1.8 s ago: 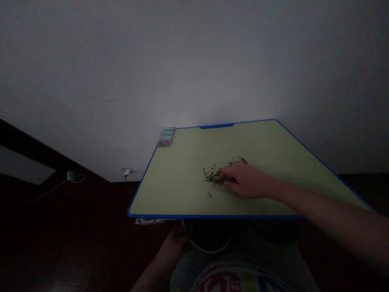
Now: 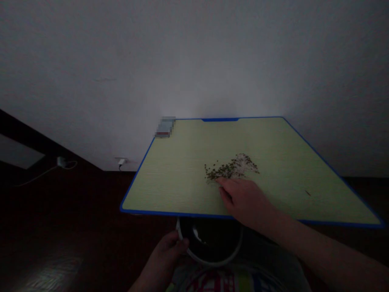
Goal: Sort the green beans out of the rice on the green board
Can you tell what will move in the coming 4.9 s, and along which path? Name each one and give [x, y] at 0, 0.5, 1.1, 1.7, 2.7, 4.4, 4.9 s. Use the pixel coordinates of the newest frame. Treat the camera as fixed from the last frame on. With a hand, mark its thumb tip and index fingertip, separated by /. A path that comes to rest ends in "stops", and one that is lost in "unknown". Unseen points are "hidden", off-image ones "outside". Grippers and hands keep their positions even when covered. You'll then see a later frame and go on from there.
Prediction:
small clear plastic scraper: [213, 182] [214, 175] [214, 174] [213, 173] [209, 177] [248, 183] [265, 179]
right hand: [222, 190]/[215, 183] [222, 177]/[217, 175] [221, 177]/[216, 177] [221, 175]/[217, 173] [220, 178]/[214, 177] [262, 195]/[249, 191] [286, 188]/[272, 183]

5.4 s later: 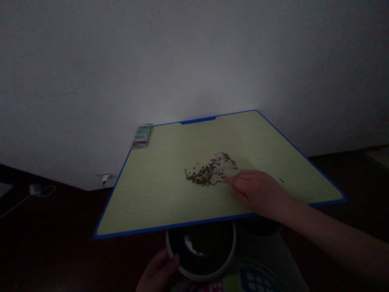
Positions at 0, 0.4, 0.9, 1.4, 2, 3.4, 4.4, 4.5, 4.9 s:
small clear plastic scraper: [224, 180] [220, 183] [222, 193] [224, 180] [219, 188] [222, 194] [217, 184] [225, 179] [196, 200]
dark bowl with white rim: [201, 247] [200, 247] [201, 246] [201, 245] [199, 241] [209, 239] [207, 241] [207, 240] [205, 243]
left hand: [177, 254]/[181, 246] [178, 253]/[182, 245] [179, 252]/[184, 244] [178, 252]/[183, 242] [181, 249]/[184, 244] [192, 247]/[196, 242] [191, 244]/[194, 240] stops
right hand: [235, 186]/[226, 183] [233, 186]/[223, 185] [236, 198]/[226, 195] [236, 185]/[226, 183] [238, 191]/[225, 190] [235, 190]/[227, 190] [230, 193]/[221, 187] [236, 187]/[229, 182] [210, 213]/[200, 205]

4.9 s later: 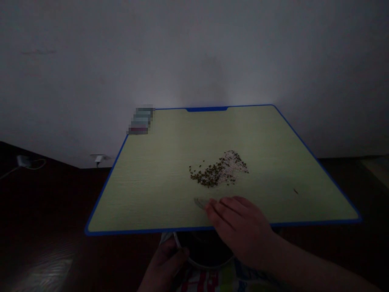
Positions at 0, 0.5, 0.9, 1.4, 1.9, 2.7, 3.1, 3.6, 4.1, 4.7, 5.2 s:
small clear plastic scraper: [201, 204] [233, 188] [235, 188] [245, 194] [205, 189] [196, 165] [196, 180] [183, 171] [200, 195] [219, 207] [217, 197]
pile of green mung beans: [208, 176] [208, 176] [208, 176] [208, 176] [210, 174] [206, 177] [205, 186] [209, 184] [200, 198] [215, 189] [216, 186]
right hand: [216, 221]/[205, 209] [248, 204]/[236, 195] [251, 198]/[241, 191] [260, 205]/[250, 201] [216, 206]/[207, 196] [208, 163]/[204, 167] [207, 173]/[200, 177] [192, 166]/[188, 171] [210, 191]/[204, 198] [237, 224]/[224, 218] [236, 206]/[221, 200]

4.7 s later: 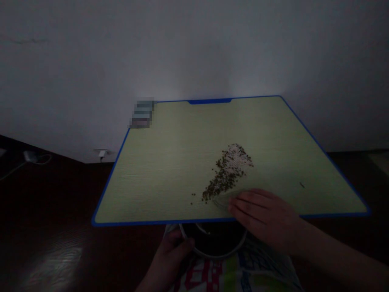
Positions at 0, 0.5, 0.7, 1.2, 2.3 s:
small clear plastic scraper: [223, 200] [221, 190] [219, 190] [224, 190] [221, 206]
right hand: [242, 217]/[228, 210] [241, 199]/[226, 193] [237, 198]/[222, 192] [239, 203]/[226, 195] [241, 213]/[226, 210]

